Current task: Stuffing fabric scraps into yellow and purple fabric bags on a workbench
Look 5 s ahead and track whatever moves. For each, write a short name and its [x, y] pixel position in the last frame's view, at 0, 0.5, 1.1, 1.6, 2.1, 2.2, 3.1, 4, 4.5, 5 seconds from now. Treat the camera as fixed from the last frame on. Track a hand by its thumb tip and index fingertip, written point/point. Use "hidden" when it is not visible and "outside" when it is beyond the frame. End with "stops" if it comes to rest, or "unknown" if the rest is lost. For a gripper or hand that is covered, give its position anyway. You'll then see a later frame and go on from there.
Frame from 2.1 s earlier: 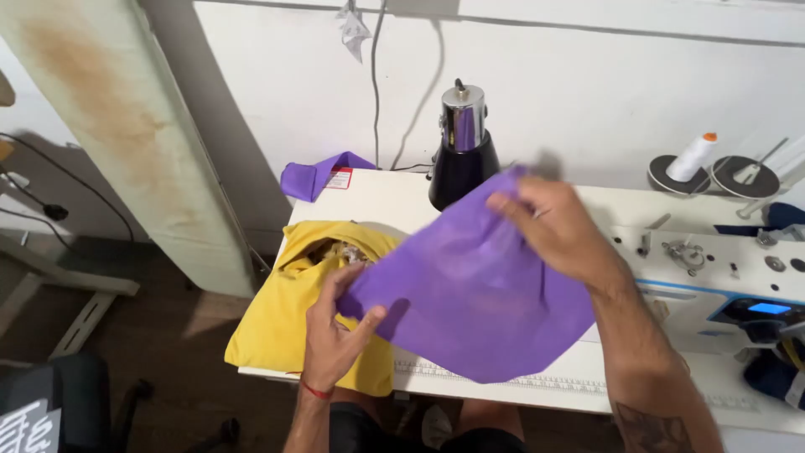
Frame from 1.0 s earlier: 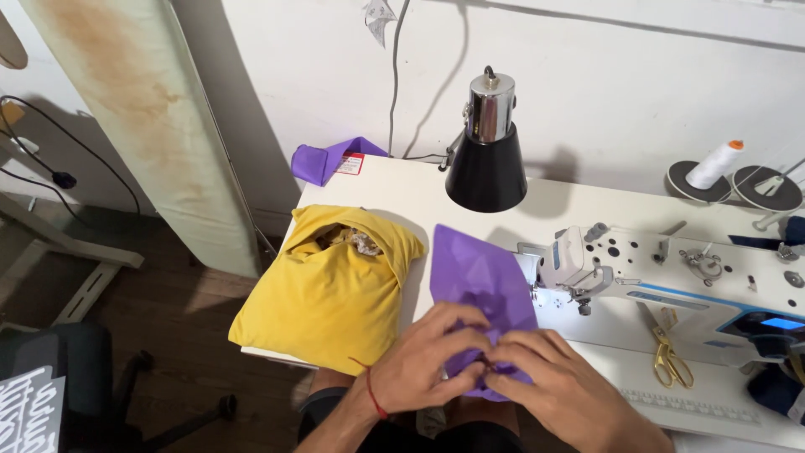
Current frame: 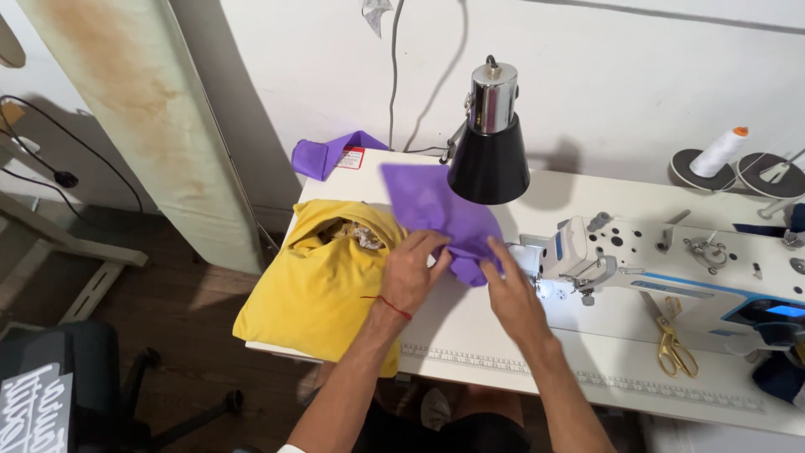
purple fabric bag: [440, 216] [438, 217] [429, 201] stops
yellow fabric bag: [322, 284] [322, 284] [322, 284] [317, 270] [335, 276] [335, 275] [339, 291] [330, 288] stops
left hand: [447, 251]/[449, 245] [458, 250]/[456, 248] [464, 256]/[469, 234] [394, 234]/[392, 225] [343, 218]/[348, 186] [341, 206]/[346, 187] [342, 221]/[343, 211] [338, 232]/[339, 211] [349, 336]/[341, 297] [353, 324]/[318, 315]
right hand: [486, 279]/[479, 265] [503, 315]/[495, 308] [359, 253]/[360, 222] [364, 247]/[367, 223] [354, 228]/[355, 222] [354, 230]/[352, 218] [355, 276]/[370, 246] [341, 255]/[347, 231] [343, 284]/[344, 244] [338, 289]/[338, 255]

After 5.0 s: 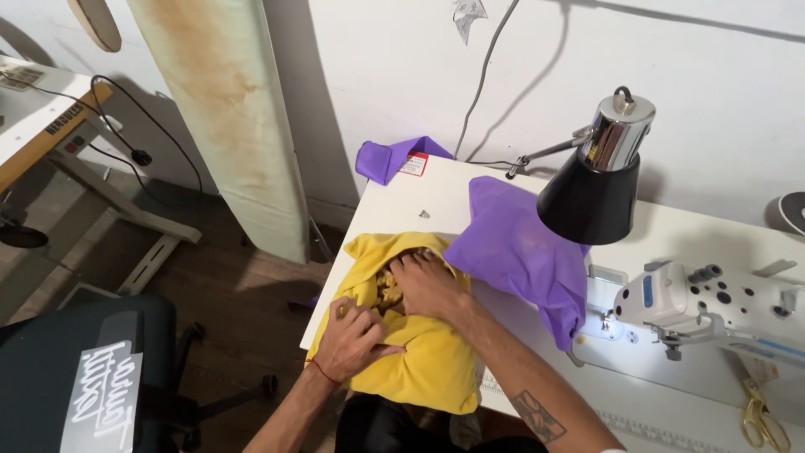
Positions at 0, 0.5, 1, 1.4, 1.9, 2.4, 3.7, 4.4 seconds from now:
left hand: [410, 349]/[375, 334] [407, 346]/[374, 321] [406, 339]/[378, 306] [408, 341]/[380, 306] [412, 339]/[384, 304] [413, 335]/[383, 301] [386, 331]/[393, 272] [447, 287]/[447, 280]
right hand: [391, 305]/[394, 268] [400, 281]/[391, 269] [411, 298]/[400, 279] [419, 283]/[424, 265] [415, 276]/[420, 261] [419, 283]/[419, 265] [400, 329]/[405, 301] [418, 330]/[398, 313]

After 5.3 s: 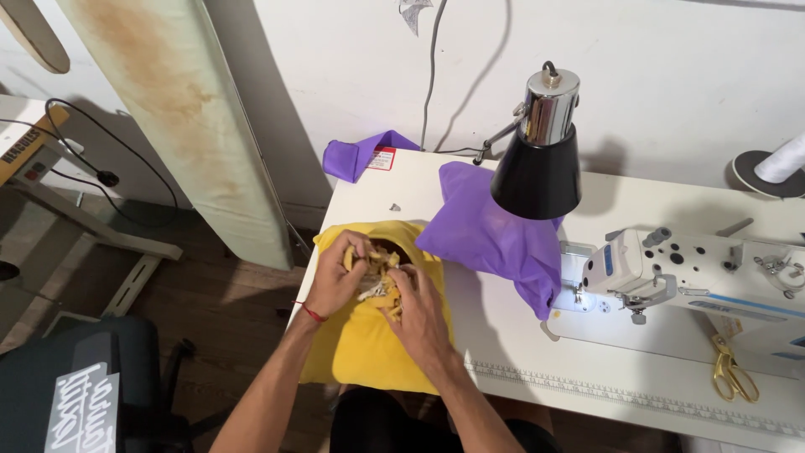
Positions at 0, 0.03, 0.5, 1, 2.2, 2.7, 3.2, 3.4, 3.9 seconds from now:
purple fabric bag: [494, 232] [494, 232] [494, 232] [494, 232] [494, 232] [494, 232] [499, 232] [507, 240] [514, 242]
handful of yellow fabric scraps: [380, 279] [379, 279] [400, 275] [415, 278] [444, 282] [530, 304] [553, 320] [535, 308] [523, 303]
left hand: [366, 260]/[361, 256] [361, 257]/[357, 255] [358, 266]/[358, 250] [418, 305]/[399, 265] [386, 256]/[399, 247] [416, 256]/[408, 233] [528, 277]/[518, 271] [529, 277]/[533, 280] [529, 280]/[533, 282]
right hand: [381, 304]/[389, 271] [383, 303]/[389, 273] [413, 298]/[419, 273] [402, 279]/[406, 268] [422, 289]/[433, 271] [515, 298]/[539, 286] [534, 314]/[558, 302] [519, 297]/[539, 296] [515, 293]/[527, 286]

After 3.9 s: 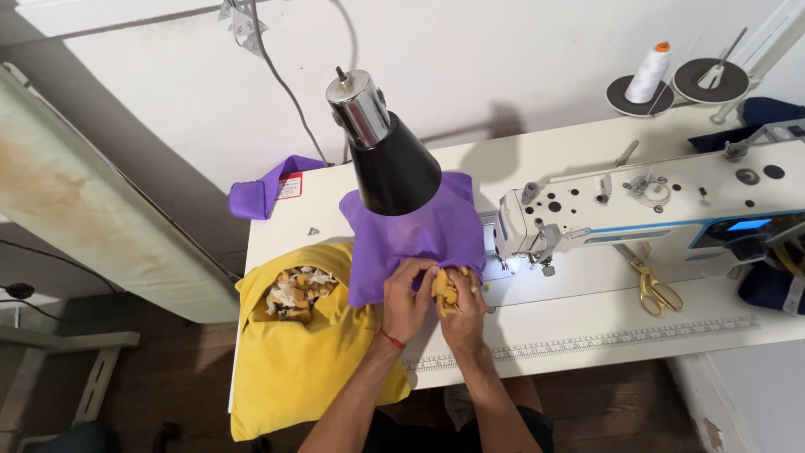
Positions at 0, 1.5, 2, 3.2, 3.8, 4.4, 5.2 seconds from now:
purple fabric bag: [413, 235] [407, 240] [403, 235] [408, 229] [398, 219] [393, 215] [399, 212]
handful of yellow fabric scraps: [448, 288] [446, 277] [442, 275] [436, 276] [440, 261] [451, 252] [442, 253]
left hand: [434, 267]/[439, 268] [439, 295]/[442, 262] [431, 281]/[429, 260] [430, 280]/[428, 253] [428, 268]/[423, 251] [424, 252]/[436, 228] [414, 244]/[416, 233]
right hand: [437, 280]/[446, 270] [439, 279]/[438, 273] [445, 281]/[446, 259] [436, 275]/[437, 260] [437, 268]/[450, 265] [436, 269]/[453, 251] [445, 243]/[453, 227]

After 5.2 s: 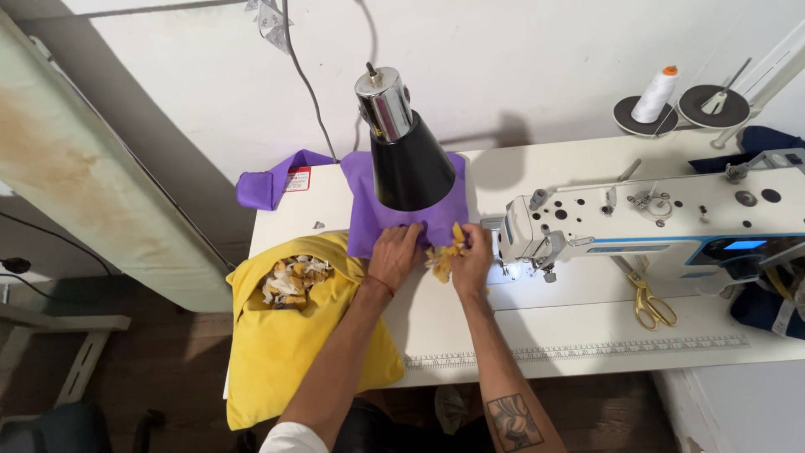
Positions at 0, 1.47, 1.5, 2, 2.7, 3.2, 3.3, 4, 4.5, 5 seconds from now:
purple fabric bag: [405, 211] [378, 251] [378, 250] [379, 249] [348, 209] [367, 228] [375, 236] [381, 245] [394, 250] [393, 231]
left hand: [419, 244]/[421, 233] [410, 255]/[411, 245] [411, 254]/[412, 244] [417, 261]/[417, 259] [375, 216]/[377, 193] [392, 250]/[409, 236] [399, 257]/[416, 243] [415, 261]/[420, 256] [406, 236]/[398, 242] [398, 212]/[395, 214]
right hand: [448, 245]/[458, 230] [436, 267]/[422, 257] [442, 265]/[426, 258] [432, 254]/[405, 250] [443, 246]/[471, 224] [434, 306]/[422, 305] [439, 305]/[435, 297] [444, 263]/[430, 250] [457, 240]/[462, 232] [402, 341]/[396, 326]

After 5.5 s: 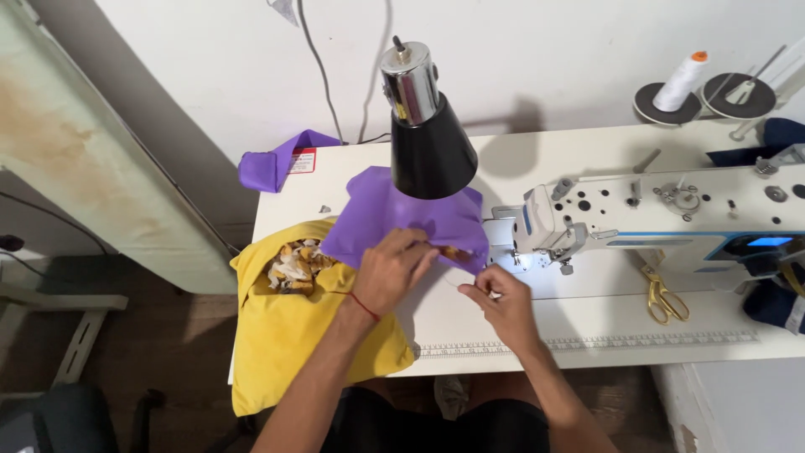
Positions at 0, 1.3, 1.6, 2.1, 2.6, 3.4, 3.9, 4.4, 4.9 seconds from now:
purple fabric bag: [409, 224] [406, 254] [384, 256] [338, 247] stops
yellow fabric bag: [306, 318] [306, 318] [306, 318] [316, 311] [303, 308] [291, 311] [299, 305] [298, 319] [310, 325]
left hand: [433, 254]/[428, 258] [450, 294]/[457, 282] [436, 317]/[449, 306] [333, 338]/[305, 294] [305, 328]/[294, 288] [271, 273]/[278, 277] [255, 309]/[251, 302] [258, 287]/[257, 283] [249, 289]/[246, 278]
right hand: [463, 289]/[480, 295] [479, 311]/[459, 289] [449, 340]/[440, 314] [326, 312]/[316, 287] [324, 322]/[307, 273] [311, 323]/[304, 319] [314, 323]/[297, 322] [270, 315]/[276, 316] [294, 346]/[311, 339]

